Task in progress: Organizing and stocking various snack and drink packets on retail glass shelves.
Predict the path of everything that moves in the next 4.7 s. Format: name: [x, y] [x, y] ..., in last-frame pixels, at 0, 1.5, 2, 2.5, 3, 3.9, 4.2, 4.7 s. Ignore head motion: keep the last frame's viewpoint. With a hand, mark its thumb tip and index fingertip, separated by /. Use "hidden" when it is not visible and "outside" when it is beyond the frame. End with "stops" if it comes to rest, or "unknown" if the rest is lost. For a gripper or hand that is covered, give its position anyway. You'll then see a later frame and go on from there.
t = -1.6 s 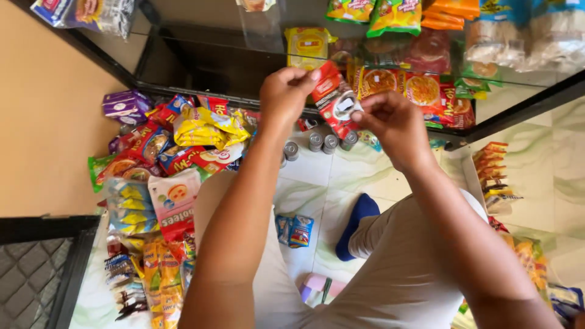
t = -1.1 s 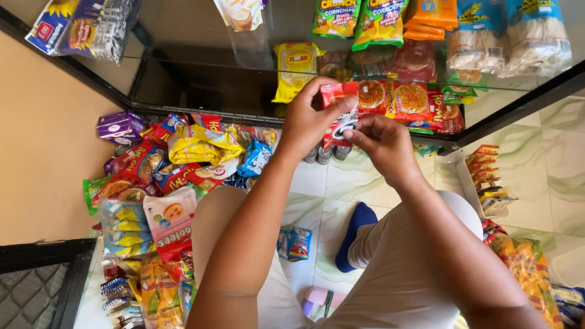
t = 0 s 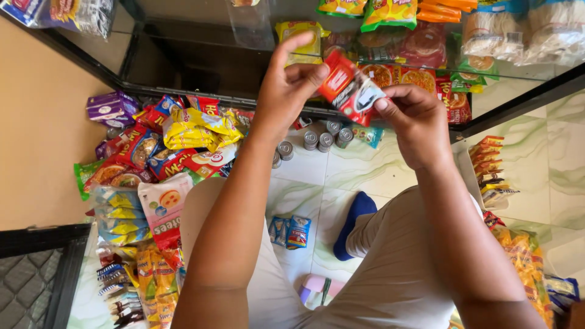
red coffee sachet: [351, 88] [457, 59] outside outside outside hidden hidden hidden
left hand: [330, 74]/[321, 51] [434, 97]/[435, 42] outside outside outside outside [453, 43]/[453, 45] [291, 135]/[294, 135]
right hand: [381, 102]/[379, 96] [477, 85]/[480, 68] outside outside outside outside [475, 42]/[464, 29] [307, 147]/[305, 139]

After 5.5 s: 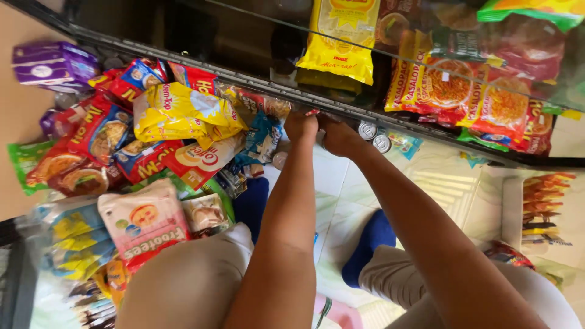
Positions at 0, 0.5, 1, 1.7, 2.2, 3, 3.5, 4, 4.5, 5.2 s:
red coffee sachet: [313, 113] [332, 101] [475, 138] [473, 148] [501, 132] [507, 126] [520, 120] [546, 99] [495, 106] [450, 122]
left hand: [309, 113]/[304, 115] [308, 79]/[306, 74] [459, 140]/[464, 113] [469, 153]/[462, 129] [476, 189]/[515, 93] [494, 139]/[506, 98] [504, 142]/[517, 114] [511, 111]/[497, 17] [487, 85]/[488, 49] [440, 25]/[456, 49]
right hand: [325, 132]/[312, 118] [365, 125]/[367, 82] [495, 169]/[520, 146] [508, 154]/[516, 141] [531, 167]/[513, 119] [530, 158]/[546, 119] [537, 145]/[559, 129] [529, 165]/[564, 141] [507, 151]/[540, 131] [460, 173]/[468, 158]

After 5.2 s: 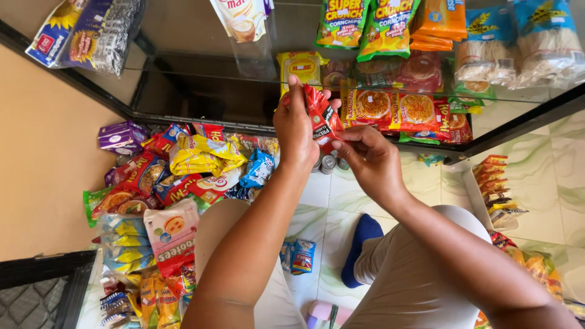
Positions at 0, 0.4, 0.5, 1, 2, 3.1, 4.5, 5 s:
red coffee sachet: [321, 119] [325, 121] [324, 120] [326, 122] [320, 116] [323, 116] [323, 116] [344, 97]
left hand: [290, 78]/[312, 88] [299, 80]/[317, 93] [298, 78]/[317, 92] [308, 77]/[321, 93] [300, 73]/[312, 85] [328, 88]/[330, 85] [314, 78]/[317, 78] [330, 91]/[326, 94]
right hand: [337, 144]/[338, 135] [328, 151]/[334, 125] [329, 151]/[335, 122] [331, 149]/[336, 119] [328, 153]/[330, 128] [328, 150]/[336, 118] [347, 134]/[348, 130] [355, 126]/[357, 121]

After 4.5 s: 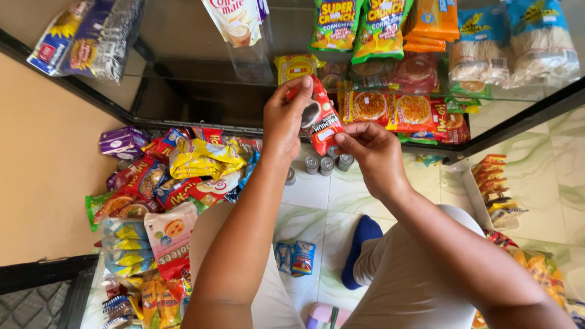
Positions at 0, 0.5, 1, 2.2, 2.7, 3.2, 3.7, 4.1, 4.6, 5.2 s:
red coffee sachet: [318, 117] [339, 97] [335, 99] [351, 127] [338, 107] [341, 112] [349, 112] [349, 116] [350, 115] [524, 38]
left hand: [308, 79]/[311, 79] [325, 92]/[321, 95] [324, 93]/[322, 98] [337, 128]/[348, 108] [322, 98]/[324, 91] [336, 101]/[340, 96] [336, 110]/[333, 108] [340, 110]/[337, 99] [343, 113]/[341, 98] [494, 60]/[488, 16]
right hand: [342, 134]/[343, 130] [351, 126]/[353, 121] [347, 128]/[351, 118] [353, 136]/[357, 117] [355, 127]/[361, 117] [351, 126]/[354, 118] [361, 122]/[363, 118] [368, 115]/[365, 107] [369, 115]/[368, 102] [542, 64]/[572, 39]

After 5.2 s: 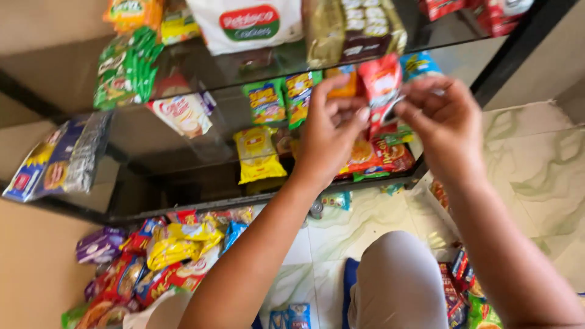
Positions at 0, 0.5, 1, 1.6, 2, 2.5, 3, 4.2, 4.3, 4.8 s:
red coffee sachet: [381, 93] [443, 16] [436, 36] [443, 25] hidden hidden hidden hidden hidden hidden
blue Alaska milk sachet: [298, 316] [298, 316] [298, 316] [298, 316] [298, 316] [298, 316] [295, 286] [257, 227] [267, 234] [285, 174]
strip of blue Alaska milk sachets: [279, 320] [279, 320] [279, 320] [279, 320] [279, 320] hidden hidden [199, 271] [218, 264] [246, 276]
left hand: [366, 113]/[351, 83] outside outside outside unknown
right hand: [402, 108]/[414, 87] [465, 9]/outside [444, 45]/[457, 16] [452, 45]/[466, 15] [447, 62]/[452, 60] [277, 183]/[284, 185] [292, 287]/[300, 286] [277, 203]/[269, 198] [283, 208]/[275, 206] [313, 156]/[294, 150]

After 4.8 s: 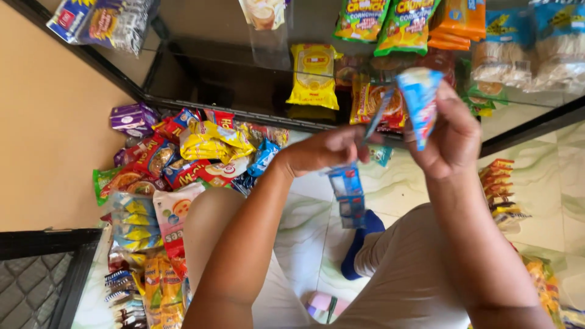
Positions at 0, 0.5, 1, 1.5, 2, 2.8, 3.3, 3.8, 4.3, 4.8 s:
blue Alaska milk sachet: [420, 102] [373, 116] [352, 123] [368, 107] outside outside outside hidden hidden hidden
strip of blue Alaska milk sachets: [348, 193] [336, 205] [336, 205] [336, 205] [336, 205] [336, 205] [336, 205] [336, 205] [336, 205] [299, 137]
left hand: [356, 152]/[378, 144] [339, 113]/[361, 114] [347, 123]/[350, 116] [344, 108]/[344, 93] outside outside outside [305, 57]/[300, 62] [318, 198]/[317, 199] [325, 210]/[316, 197]
right hand: [445, 95]/[423, 81] [391, 107]/[386, 98] [369, 119]/[377, 103] [383, 100]/[394, 80] [366, 12]/outside outside outside [324, 71]/[324, 68] [333, 187]/[339, 189] [331, 191]/[332, 187]

